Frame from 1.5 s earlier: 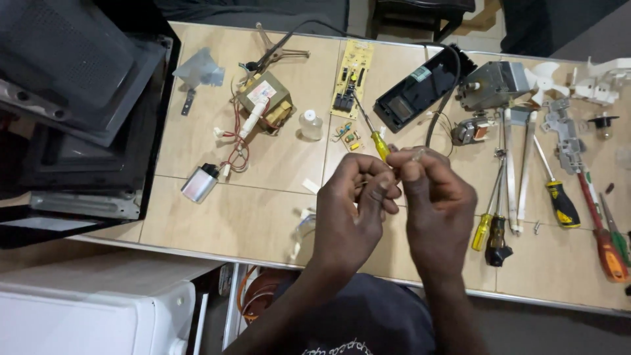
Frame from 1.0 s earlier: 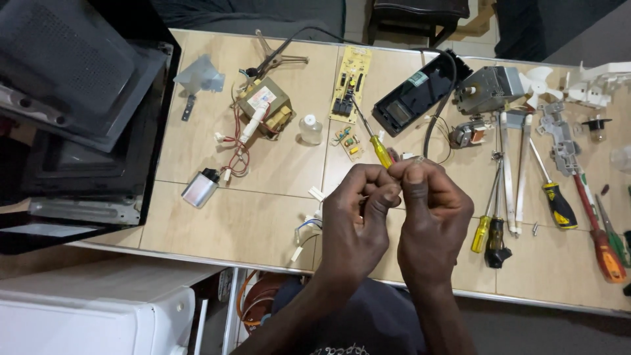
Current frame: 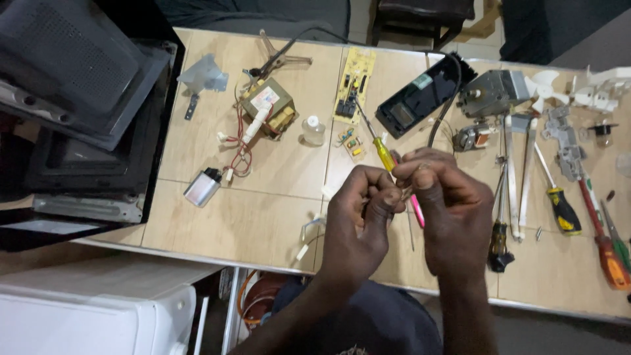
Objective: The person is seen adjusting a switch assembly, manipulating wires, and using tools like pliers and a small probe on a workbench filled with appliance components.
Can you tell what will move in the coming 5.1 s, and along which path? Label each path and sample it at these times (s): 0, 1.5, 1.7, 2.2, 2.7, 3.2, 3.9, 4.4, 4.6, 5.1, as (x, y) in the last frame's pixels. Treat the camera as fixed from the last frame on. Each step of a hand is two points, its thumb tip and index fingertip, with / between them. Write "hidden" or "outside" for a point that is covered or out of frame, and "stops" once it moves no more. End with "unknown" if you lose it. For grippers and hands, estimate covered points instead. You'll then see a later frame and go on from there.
multicolored wire harness with white connectors: (319, 225) (308, 221) (309, 214) (313, 219) (361, 236) (362, 205) (357, 199) (357, 204) (357, 204) (363, 197)
left hand: (393, 187)/(392, 194) (402, 208)/(401, 206) (400, 209)/(401, 204) (409, 201)/(412, 195) (405, 192)/(417, 182) (360, 154)/(372, 146) (294, 164)/(304, 153) (317, 179)/(317, 167) (336, 168)/(345, 156) (328, 153)/(341, 164)
right hand: (415, 171)/(398, 171) (418, 207)/(424, 190) (416, 205)/(415, 191) (434, 177)/(427, 167) (434, 155)/(431, 151) (409, 189)/(409, 179) (423, 176)/(412, 185) (428, 179)/(413, 189) (430, 181)/(412, 191) (431, 174)/(418, 190)

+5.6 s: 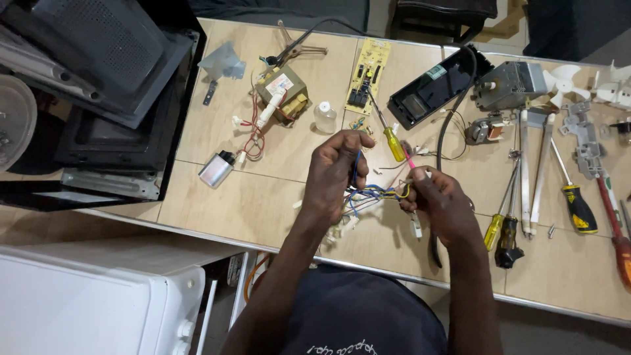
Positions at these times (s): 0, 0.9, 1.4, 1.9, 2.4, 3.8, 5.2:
multicolored wire harness with white connectors: (367, 195) (357, 192) (356, 203) (372, 208) (373, 213) (384, 195) (408, 194)
small translucent connector sleeve: hidden hidden (418, 175) (440, 186) (451, 187) (447, 186) (443, 164)
left hand: (355, 134)/(369, 143) (396, 178)/(400, 170) (400, 184)/(402, 188) (419, 188)/(425, 191) (427, 198)/(425, 191) (426, 181)/(419, 185) (438, 178)/(427, 184)
right hand: (417, 170)/(407, 183) (407, 162)/(403, 157) (412, 180)/(413, 165) (434, 185)/(426, 177) (459, 189)/(455, 177) (429, 192)/(434, 173) (459, 151)/(434, 149)

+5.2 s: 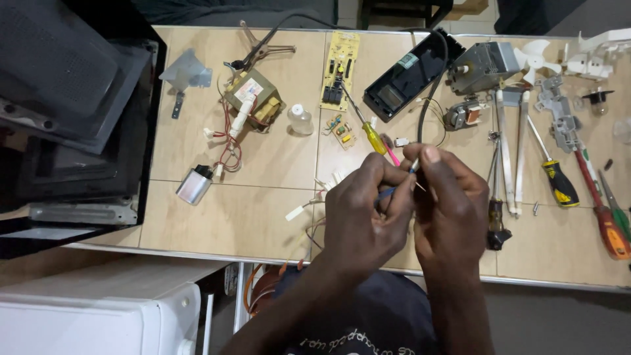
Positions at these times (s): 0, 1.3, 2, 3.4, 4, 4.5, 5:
multicolored wire harness with white connectors: (383, 200) (370, 217) (328, 198) (324, 190) (274, 165) (270, 164) (265, 174)
black needle-nose pliers: (415, 232) (415, 232) (415, 232) (415, 262) (362, 236) (366, 226) (385, 220)
small translucent connector sleeve: (415, 165) (385, 172) (373, 163) (326, 171) (332, 175) (333, 175) (344, 173)
left hand: (411, 182)/(400, 189) (372, 182)/(374, 181) (364, 170)/(362, 168) (318, 170)/(325, 165) (319, 166)/(329, 166) (321, 166)/(333, 166) (315, 175)/(334, 166)
right hand: (430, 151)/(405, 149) (393, 176)/(396, 158) (373, 170)/(387, 162) (413, 277)/(372, 287) (363, 259)/(349, 283) (371, 253)/(373, 296) (390, 243)/(390, 250)

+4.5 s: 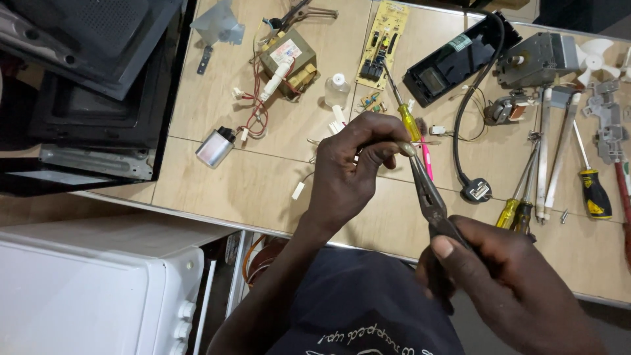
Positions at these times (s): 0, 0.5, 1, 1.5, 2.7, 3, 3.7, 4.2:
multicolored wire harness with white connectors: (335, 128) (322, 140) (324, 149) (343, 152) (420, 206) (445, 226) (423, 262) (430, 262)
black needle-nose pliers: (434, 209) (447, 206) (467, 211) (487, 215) (416, 198) (434, 203) stops
small translucent connector sleeve: (406, 149) (411, 150) (419, 160) (440, 169) (413, 140) (444, 149) (475, 138) (469, 142)
left hand: (395, 137)/(407, 138) (373, 148)/(405, 139) (390, 151)/(409, 151) (388, 169)/(435, 160) (410, 147)/(408, 170) (435, 155)/(438, 182) (452, 160)/(452, 174) (448, 163)/(447, 178)
right hand: (433, 239)/(424, 284) (446, 231)/(439, 238) (469, 231)/(484, 288) (493, 235)/(492, 275) (415, 216)/(422, 204) (451, 167)/(450, 137) (481, 135)/(462, 134) (465, 145)/(450, 147)

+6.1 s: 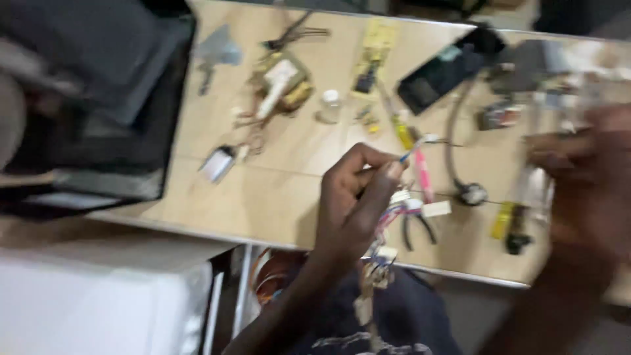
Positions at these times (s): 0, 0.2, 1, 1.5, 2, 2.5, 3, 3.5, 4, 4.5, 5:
multicolored wire harness with white connectors: (385, 237) (365, 263) (321, 202) stops
thin metal probe: (418, 226) (418, 226) (418, 226) (406, 198) (440, 208) (417, 216) (410, 208) (412, 208) (416, 197) (410, 208) (420, 216)
small translucent connector sleeve: hidden hidden hidden hidden (358, 179) (371, 171) (391, 175) (402, 173) (404, 162) (393, 159) (383, 156)
left hand: (393, 176)/(389, 192) (391, 185)/(386, 194) (423, 203)/(424, 184) (362, 196)/(364, 190) (362, 185)/(362, 176) (383, 183)/(376, 170) (404, 194)/(411, 187) (413, 192)/(397, 188) (420, 173)/(440, 163) (408, 176)/(421, 182) (394, 166)/(385, 150)
right hand: (546, 180)/(560, 151) (486, 163)/(459, 148) (433, 201)/(435, 190) (415, 222)/(416, 222) (450, 221)/(451, 217) (449, 242)/(442, 231) (429, 232)/(414, 224) (430, 228)/(414, 249) (431, 211)/(410, 226) (422, 223)/(414, 246) (484, 240)/(458, 240)

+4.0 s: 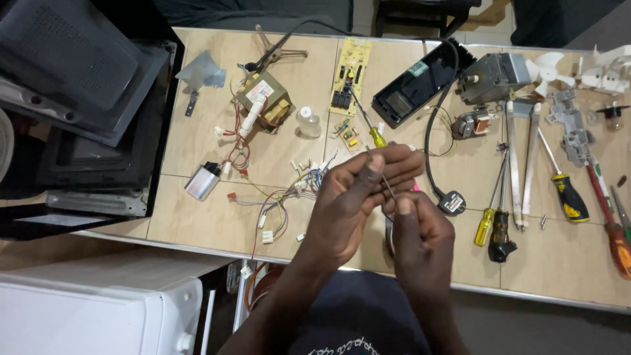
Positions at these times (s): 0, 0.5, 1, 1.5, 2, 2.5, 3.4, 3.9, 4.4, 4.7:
thin metal probe: (388, 187) (383, 199) (390, 205) (398, 213) (402, 204) (465, 193) (454, 182) (439, 175) (419, 169) (403, 164)
small translucent connector sleeve: (372, 154) (363, 152) (354, 150) (363, 182) (383, 183) (398, 168) (426, 140) (418, 154) (403, 147) hidden
left hand: (384, 163)/(408, 153) (374, 166)/(390, 173) (365, 159)/(356, 143) (361, 192)/(377, 172) (390, 194)/(395, 174) (364, 199)/(403, 209) (409, 145)/(418, 137) (398, 148)/(424, 147) (429, 159)/(434, 137) (395, 138)/(410, 139)
right hand: (404, 200)/(387, 216) (396, 212)/(390, 236) (453, 226)/(431, 227) (429, 237)/(428, 220) (419, 229)/(417, 216) (486, 220)/(486, 209) (484, 208)/(479, 198) (468, 198)/(463, 192) (441, 189)/(434, 188) (419, 184)/(409, 182)

